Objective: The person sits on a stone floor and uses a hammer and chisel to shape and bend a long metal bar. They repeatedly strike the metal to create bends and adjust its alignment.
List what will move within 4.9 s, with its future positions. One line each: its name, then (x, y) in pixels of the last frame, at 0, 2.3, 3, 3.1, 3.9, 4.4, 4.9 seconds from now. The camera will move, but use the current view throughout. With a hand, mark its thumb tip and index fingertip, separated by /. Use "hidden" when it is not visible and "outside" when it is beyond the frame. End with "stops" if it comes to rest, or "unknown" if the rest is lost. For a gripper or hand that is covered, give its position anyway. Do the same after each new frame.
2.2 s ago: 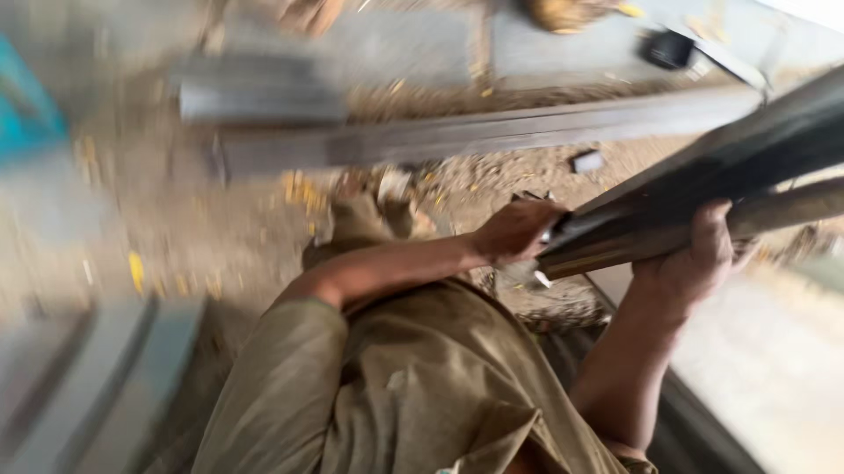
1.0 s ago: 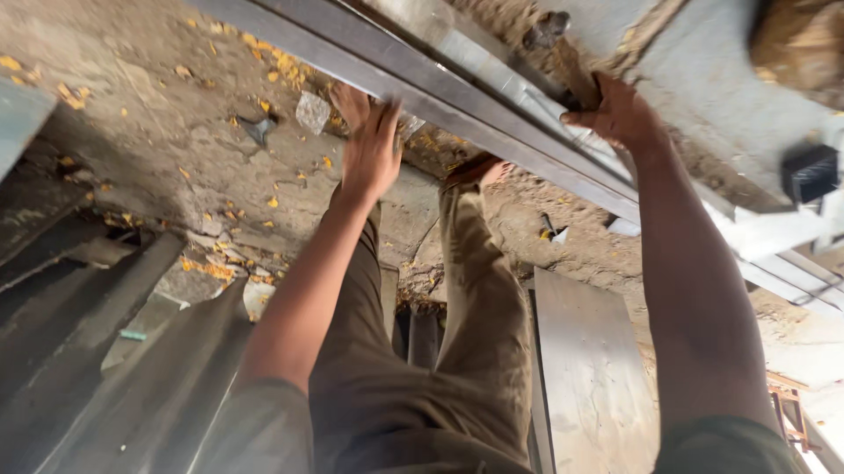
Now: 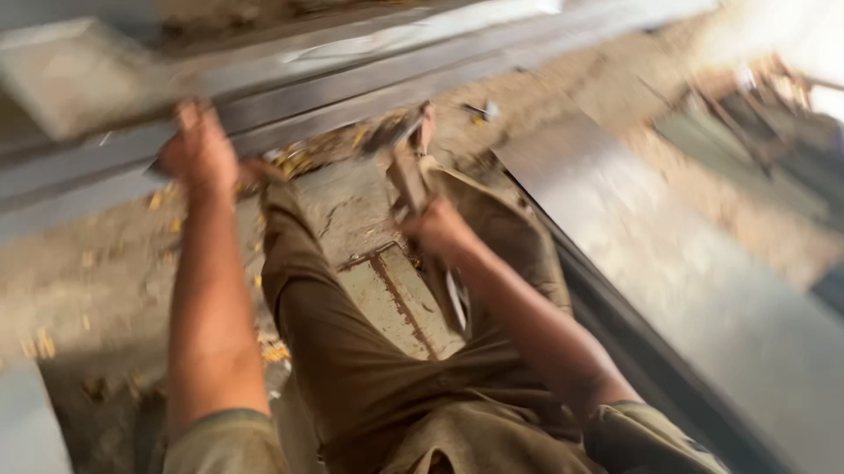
ball-peen hammer with wooden handle: (419, 204) (179, 114) (370, 52) (408, 77) (565, 23) (569, 39) (581, 24)
wide flared steel chisel: (164, 166) (146, 108) (262, 80) (287, 76) (386, 48) (442, 31) (496, 13)
left hand: (206, 112)/(193, 101) (129, 123)/(113, 126) (267, 90)/(248, 76) (288, 82)/(271, 68) (387, 58)/(375, 43) (444, 38)/(434, 23) (500, 22)/(491, 8)
right hand: (402, 230)/(422, 188) (222, 145)/(239, 124) (383, 132)/(381, 105) (384, 127)/(387, 110) (544, 86)/(543, 80) (567, 66)/(572, 51) (592, 55)/(592, 55)

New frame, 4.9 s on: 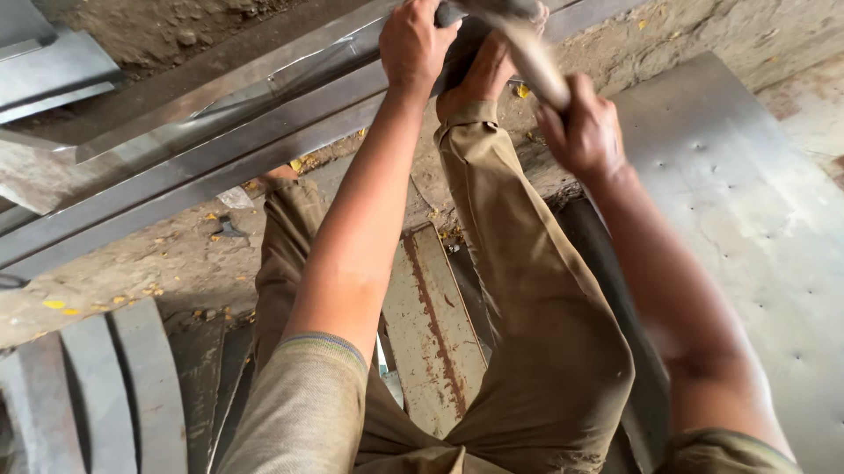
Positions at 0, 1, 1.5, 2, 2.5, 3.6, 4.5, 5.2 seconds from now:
ball-peen hammer with wooden handle: (530, 55) (688, 1) (698, 83) (545, 297) (571, 234) (490, 203) (233, 270) (249, 289)
wide flared steel chisel: (448, 13) outside outside (257, 147) hidden hidden (229, 310) (79, 186)
small rectangular steel block: hidden hidden hidden hidden hidden (459, 199) (225, 299) hidden
left hand: (456, 24)/(440, 8) outside outside (282, 150)/(249, 115) (263, 163)/(244, 123) (270, 165)/(242, 119) (234, 314)/(232, 280) (83, 218)/(76, 195)
right hand: (546, 107)/(552, 102) (687, 31)/(681, 39) (687, 118)/(664, 133) (550, 303)/(533, 307) (546, 223)/(543, 226) (465, 214)/(468, 192) (233, 316)/(244, 296) (255, 330)/(270, 315)

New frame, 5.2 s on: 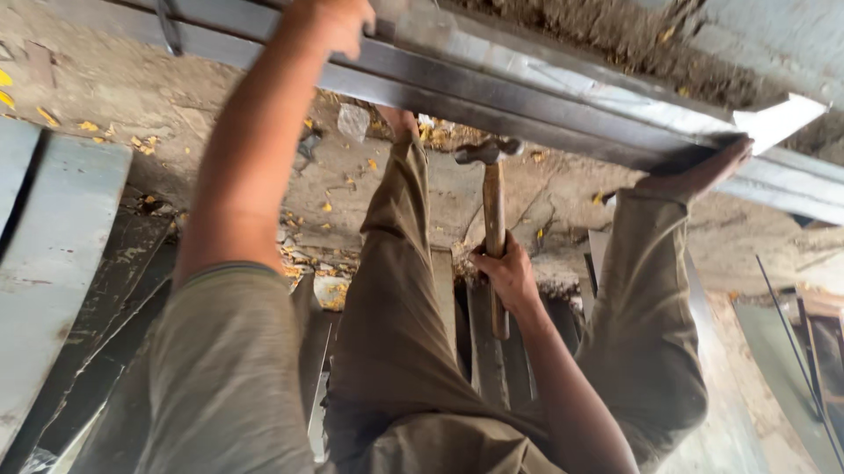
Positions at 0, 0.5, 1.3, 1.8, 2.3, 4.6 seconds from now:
ball-peen hammer with wooden handle: (493, 217) (505, 126) (585, 149) (589, 131) (701, 170) (804, 310)
wide flared steel chisel: (377, 26) (387, 31) (403, 38) (488, 66) (584, 108) (656, 158)
right hand: (474, 254)/(485, 249) (496, 176)/(499, 176) (580, 188)/(575, 191) (592, 172)/(587, 178) (703, 210)/(692, 211) (817, 322)/(782, 320)

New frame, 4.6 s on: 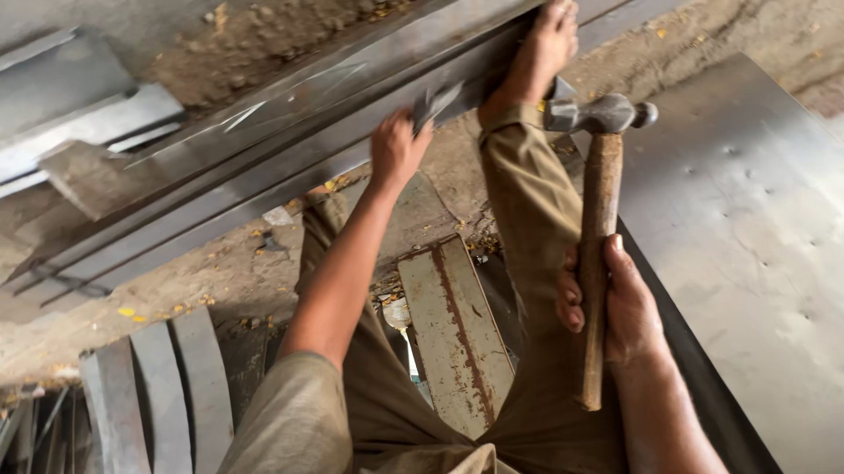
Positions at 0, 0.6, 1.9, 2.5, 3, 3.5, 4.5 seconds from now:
ball-peen hammer with wooden handle: (600, 230) (588, 236) (601, 209) (619, 216) (616, 216) (593, 223) (611, 191)
long folded sheet-metal piece with end flaps: (297, 103) (267, 26) (258, 22) (273, 11) outside (20, 35) (254, 104)
wide flared steel chisel: (433, 105) (360, 119) (303, 169) stops
left hand: (425, 120)/(416, 113) (298, 8)/outside (286, 164)/(276, 159) (292, 43)/(265, 18) outside outside (265, 94)/(265, 90)
right hand: (621, 240)/(576, 259) (606, 240)/(564, 258) (628, 243)/(579, 263) (644, 258)/(592, 278) (637, 254)/(592, 272) (607, 236)/(572, 252) (642, 230)/(594, 241)

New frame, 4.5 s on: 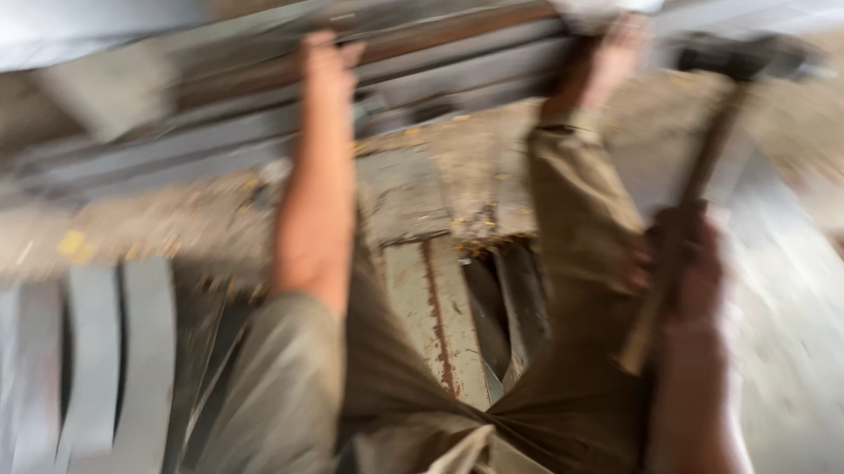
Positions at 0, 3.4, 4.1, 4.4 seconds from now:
ball-peen hammer with wooden handle: (696, 184) (139, 130) (146, 132) (150, 137)
long folded sheet-metal piece with end flaps: (330, 29) (363, 8) stops
wide flared steel chisel: (367, 108) hidden (145, 119) (159, 121)
right hand: (718, 225)/(666, 230) (131, 162)/(140, 141) (157, 158)/(157, 138) (182, 158)/(178, 138)

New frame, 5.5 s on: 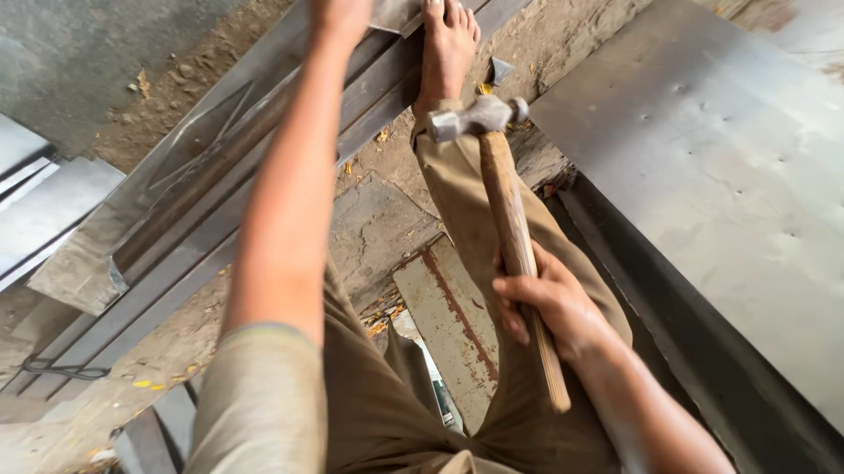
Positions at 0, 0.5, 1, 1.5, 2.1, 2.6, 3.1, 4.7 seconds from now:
ball-peen hammer with wooden handle: (512, 230) (575, 185) (843, 61) outside (525, 3) (545, 81) (468, 67) (471, 97)
long folded sheet-metal piece with end flaps: (204, 132) (204, 132) (204, 132) (204, 132) (204, 132) (202, 151) (217, 142) (205, 157)
wide flared steel chisel: hidden (403, 20) outside outside outside (264, 48) (271, 109) (259, 121)
right hand: (498, 289)/(499, 264) (566, 240)/(558, 220) (645, 33)/outside (601, 29)/(618, 7) (548, 49)/(561, 19) (521, 138)/(548, 72) (462, 62)/(466, 28) (460, 98)/(465, 57)

